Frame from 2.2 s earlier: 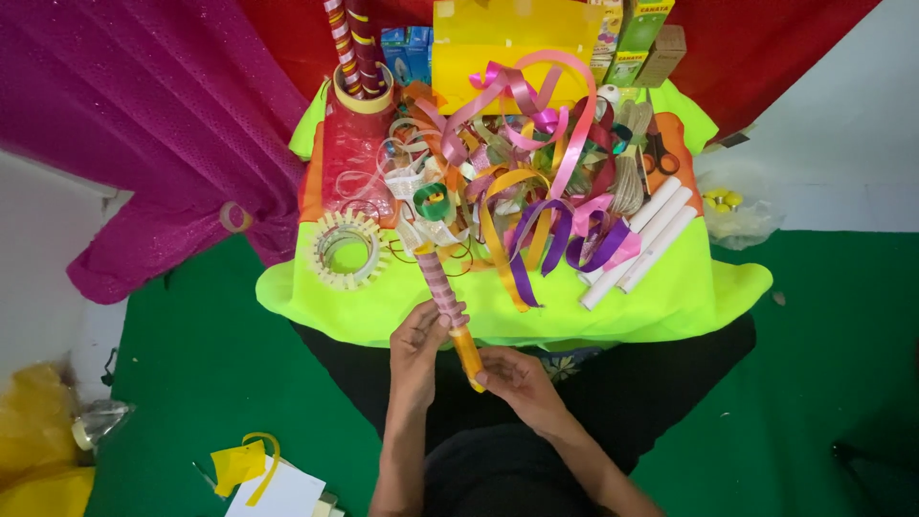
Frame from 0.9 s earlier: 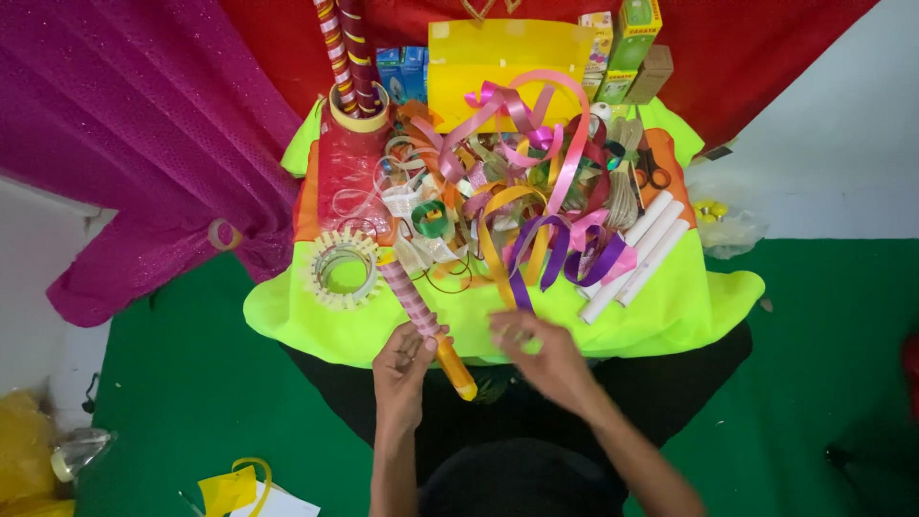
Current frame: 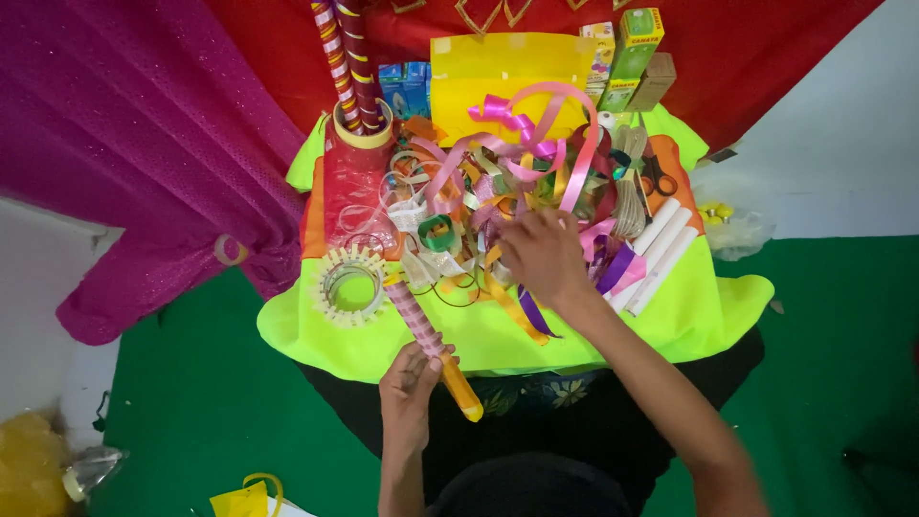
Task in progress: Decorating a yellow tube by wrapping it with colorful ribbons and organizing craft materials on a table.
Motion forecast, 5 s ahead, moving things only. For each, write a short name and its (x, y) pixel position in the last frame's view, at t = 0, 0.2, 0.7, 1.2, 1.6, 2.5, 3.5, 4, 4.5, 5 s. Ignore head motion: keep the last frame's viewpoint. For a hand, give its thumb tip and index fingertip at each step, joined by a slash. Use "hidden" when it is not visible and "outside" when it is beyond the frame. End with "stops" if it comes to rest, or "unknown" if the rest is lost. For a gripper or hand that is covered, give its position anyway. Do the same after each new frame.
yellow tube wrapped in pink ribbon: (432, 346) (432, 346) (431, 347) (406, 322) (395, 248) (450, 171) (438, 172) (438, 176) (449, 188) (434, 183)
thin dark red ribbon: hidden hidden (505, 195) (518, 151) (511, 141) (519, 135) (516, 154) (529, 134) (485, 195) (527, 130)
white ribbon: hidden hidden (503, 216) (522, 192) (503, 199) (503, 197) (495, 199) (486, 218) (491, 241) (497, 201)
left hand: (438, 363)/(439, 341) (437, 363)/(438, 342) (436, 362)/(436, 341) (401, 333)/(418, 307) (431, 255)/(422, 239) (496, 179)/(467, 174) (474, 187)/(446, 180) (463, 191)/(450, 199) (478, 194)/(464, 211) (459, 191)/(451, 203)
right hand: (503, 242)/(505, 235) (475, 249)/(493, 230) (527, 189)/(522, 179) (539, 132)/(531, 127) (527, 125)/(515, 122) (552, 107)/(546, 104) (549, 147)/(537, 143) (586, 116)/(575, 110) (492, 205)/(499, 189) (594, 114)/(591, 106)

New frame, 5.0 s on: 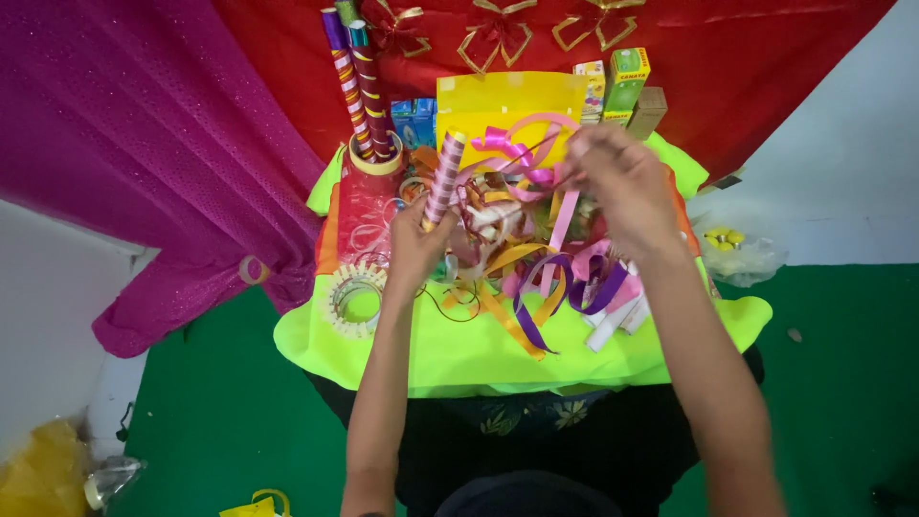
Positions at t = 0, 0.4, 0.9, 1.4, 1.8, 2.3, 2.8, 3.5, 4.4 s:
yellow tube wrapped in pink ribbon: (437, 207) (434, 208) (434, 215) (424, 209) (423, 211) (427, 209) (413, 209) (426, 217) (425, 217)
thin dark red ribbon: (517, 158) (553, 158) (553, 162) (549, 228) (555, 237) (561, 198) (556, 200) (539, 228) (494, 204)
white ribbon: (494, 223) (486, 217) (489, 227) (482, 232) (480, 238) (481, 239) (477, 235) (479, 242) (504, 251)
left hand: (459, 214)/(452, 225) (452, 219)/(452, 214) (450, 225)/(451, 224) (438, 217)/(434, 214) (434, 220)/(432, 212) (439, 218)/(435, 216) (426, 216)/(420, 204) (449, 224)/(441, 237) (459, 225)/(445, 232)
right hand: (576, 144)/(574, 137) (736, 78)/(714, 85) (696, 116)/(732, 52) (659, 207)/(645, 170) (685, 206)/(677, 214) (731, 192)/(718, 194) (753, 173)/(752, 177) (610, 201)/(606, 182) (514, 206)/(505, 201)

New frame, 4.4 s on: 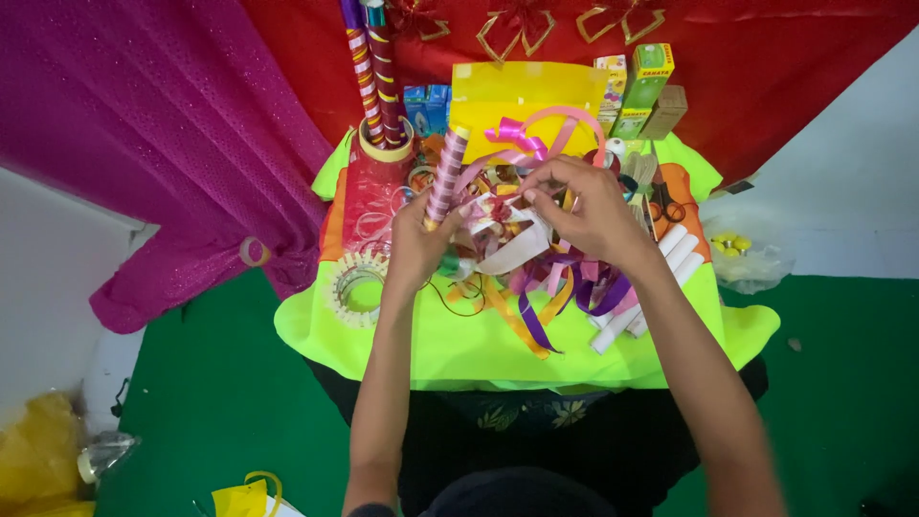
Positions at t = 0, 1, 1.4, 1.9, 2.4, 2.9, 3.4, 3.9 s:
yellow tube wrapped in pink ribbon: (438, 205) (429, 208) (478, 201) (443, 167) (448, 164) (437, 156) (422, 147) (366, 123)
thin dark red ribbon: (510, 195) (537, 169) (522, 184) (491, 199) (483, 206) (497, 205) (509, 213) (511, 224)
white ribbon: (517, 244) (526, 234) (528, 245) (512, 235) (508, 247) (504, 260) (467, 185) (427, 152)
mauve satin ribbon: (478, 227) (475, 235) (473, 231) (471, 227) (458, 250) (461, 235) (452, 231) (430, 220)
left hand: (472, 215)/(458, 222) (465, 213)/(454, 210) (514, 223)/(501, 198) (461, 193)/(459, 194) (469, 187)/(456, 197) (471, 172)/(452, 185) (459, 156)/(445, 170) (399, 117)/(394, 131)
right hand: (530, 198)/(521, 193) (560, 150)/(549, 154) (528, 164)/(520, 163) (552, 155)/(547, 134) (476, 234)/(483, 225) (513, 220)/(507, 215) (547, 215)/(532, 189) (572, 207)/(559, 196)

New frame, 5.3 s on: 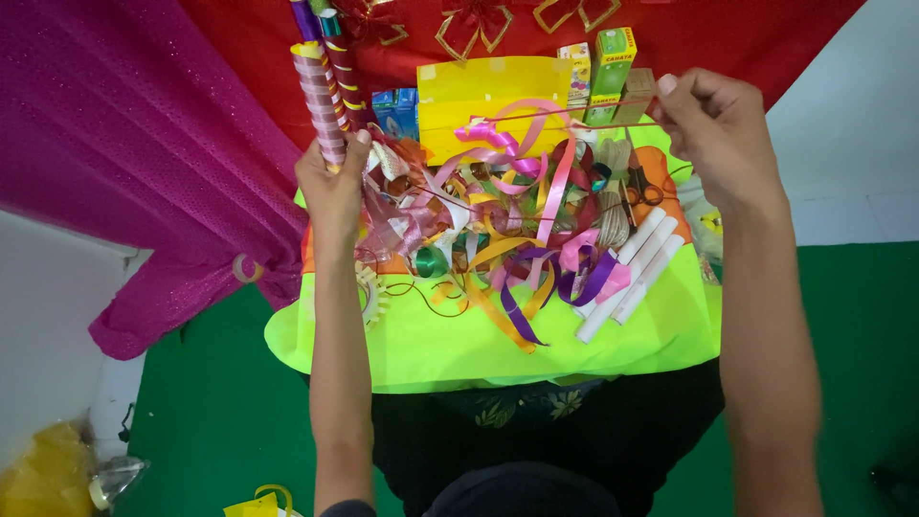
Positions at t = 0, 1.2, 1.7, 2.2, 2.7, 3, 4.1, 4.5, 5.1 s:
yellow tube wrapped in pink ribbon: (332, 141) (312, 107) (310, 105) (316, 126) (360, 147) (350, 127) (362, 146) (344, 138) (392, 161)
thin dark red ribbon: (553, 115) (440, 182) (445, 186) (476, 168) (596, 169) (479, 213) (543, 203) (572, 196) (592, 166)
white ribbon: (391, 164) (382, 127) (380, 122) (418, 169) (447, 174) (442, 192) (455, 193) (397, 166) (439, 204)
mauve satin ribbon: (408, 218) (397, 210) (409, 209) (390, 225) (410, 213) (400, 209) (404, 224) (395, 225) (416, 234)
left hand: (363, 137)/(360, 144) (358, 97)/(355, 99) (349, 94)/(347, 91) (354, 119)/(350, 136) (394, 138)/(388, 152) (391, 119)/(385, 120) (404, 151)/(397, 160) (380, 137)/(377, 146) (426, 181)/(424, 170)
right hand: (664, 80)/(660, 109) (568, 202)/(565, 178) (496, 225)/(495, 157) (581, 167)/(576, 189) (617, 86)/(615, 140) (519, 206)/(516, 212) (533, 208)/(531, 209) (559, 196)/(559, 202) (576, 155)/(578, 164)

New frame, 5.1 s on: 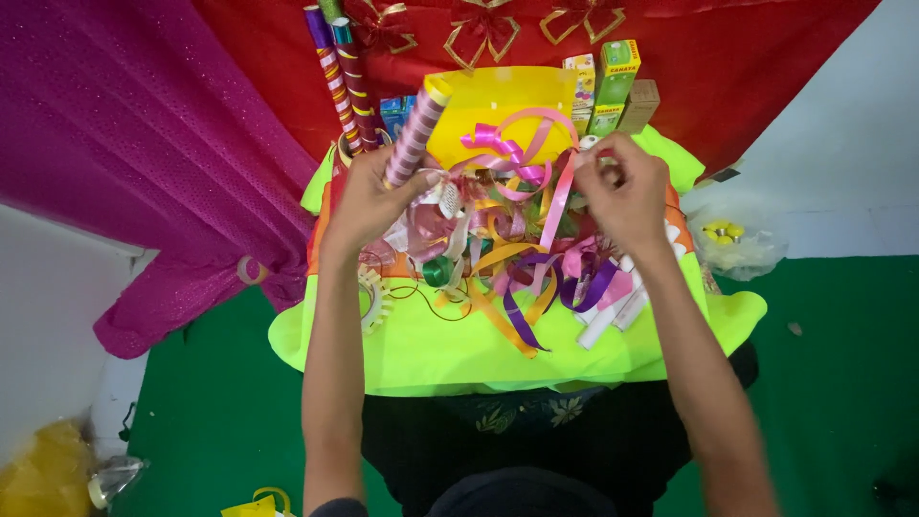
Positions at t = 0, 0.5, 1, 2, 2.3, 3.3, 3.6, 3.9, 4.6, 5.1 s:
yellow tube wrapped in pink ribbon: (404, 161) (432, 165) (444, 178) (417, 167) (500, 193) (333, 168) (283, 170) (259, 179) (235, 207) (459, 238)
thin dark red ribbon: (600, 169) (518, 189) (537, 185) (589, 166) (573, 187) (550, 187) (544, 179) (539, 181) (532, 205) (541, 227)
white ribbon: (448, 204) (466, 206) (484, 208) (463, 222) stops
mauve satin ribbon: (425, 233) (439, 238) (450, 240) (425, 242) stops
left hand: (436, 181)/(434, 170) (462, 185)/(456, 173) (466, 205)/(455, 210) (436, 181)/(426, 162) (538, 223)/(522, 167) (376, 145)/(381, 143) (317, 136)/(320, 132) (291, 144)/(294, 141) (287, 170)/(286, 167) (482, 256)/(492, 229)
right hand: (584, 158)/(586, 168) (487, 194)/(483, 181) (505, 187)/(503, 182) (583, 146)/(591, 134) (533, 190)/(538, 187) (586, 159)/(544, 157) (587, 166)/(547, 173) (575, 176)/(558, 179) (556, 210)/(545, 206) (528, 228)/(518, 230)

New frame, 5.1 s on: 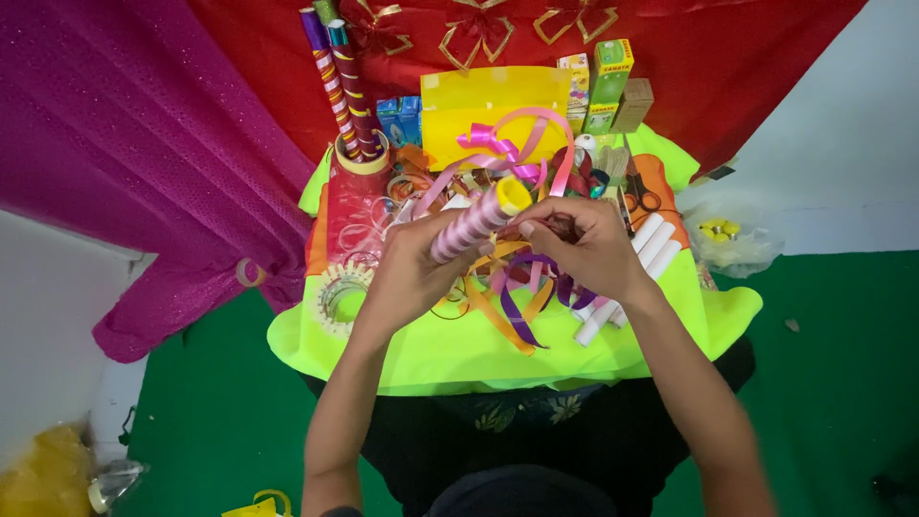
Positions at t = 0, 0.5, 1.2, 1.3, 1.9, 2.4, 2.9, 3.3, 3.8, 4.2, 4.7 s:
yellow tube wrapped in pink ribbon: (457, 237) (466, 215) (105, 145) (53, 168) (112, 208) (155, 237) (288, 243) (193, 299) (161, 367) (191, 348) (198, 315)
thin dark red ribbon: (538, 225) (531, 221) (476, 182) (462, 180) (438, 197) (458, 221) (396, 271) (337, 290) (230, 368) hidden hidden
left hand: (480, 255)/(489, 228) (470, 243)/(474, 224) (135, 87)/(134, 85) (54, 96)/(63, 106) unknown
right hand: (525, 226)/(515, 229) (509, 234)/(503, 234) (563, 218)/(553, 206) (565, 215)/(556, 208) (586, 215)/(579, 203) (489, 216)/(480, 200) (391, 250)/(381, 242) (406, 282)/(402, 274) (462, 321)/(460, 312) (452, 313)/(458, 313) (424, 274)/(427, 272)

